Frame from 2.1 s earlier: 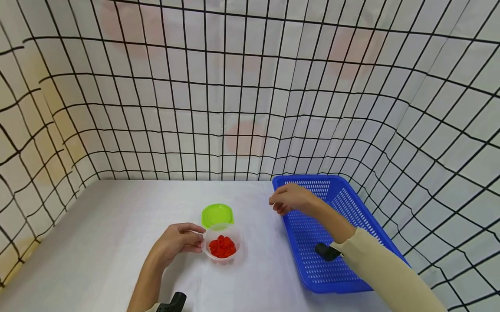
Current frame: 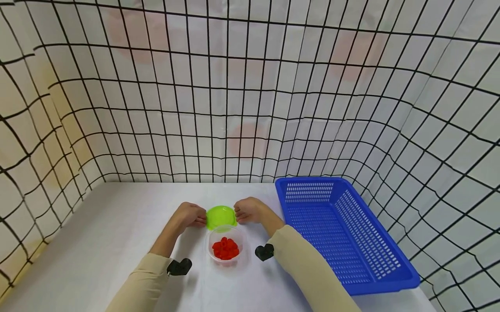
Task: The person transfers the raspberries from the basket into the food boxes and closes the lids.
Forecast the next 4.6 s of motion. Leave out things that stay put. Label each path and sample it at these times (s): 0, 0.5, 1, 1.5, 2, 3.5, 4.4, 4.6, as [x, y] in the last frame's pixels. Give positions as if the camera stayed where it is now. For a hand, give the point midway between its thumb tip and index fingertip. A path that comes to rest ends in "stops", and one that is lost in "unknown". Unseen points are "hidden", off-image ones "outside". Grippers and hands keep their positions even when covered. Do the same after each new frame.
round green plastic lid: [221, 218] [221, 217] [221, 216] [223, 213] [223, 210] [225, 241] stops
left hand: [210, 212] [208, 210] [208, 210] [208, 209] [212, 211] [214, 232] [215, 236] [214, 236]
right hand: [238, 209] [236, 208] [239, 204] [240, 200] [240, 204] [245, 232] [247, 237] [246, 238]

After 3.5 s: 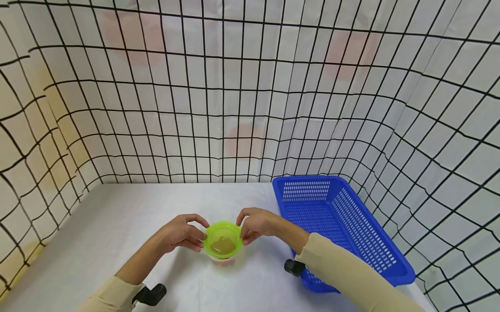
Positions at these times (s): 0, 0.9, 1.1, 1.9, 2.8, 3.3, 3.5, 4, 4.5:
left hand: [212, 231] [213, 236] [212, 235] [211, 234] [216, 232] [219, 238] stops
right hand: [243, 231] [245, 236] [244, 237] [245, 239] [234, 236] [231, 239] stops

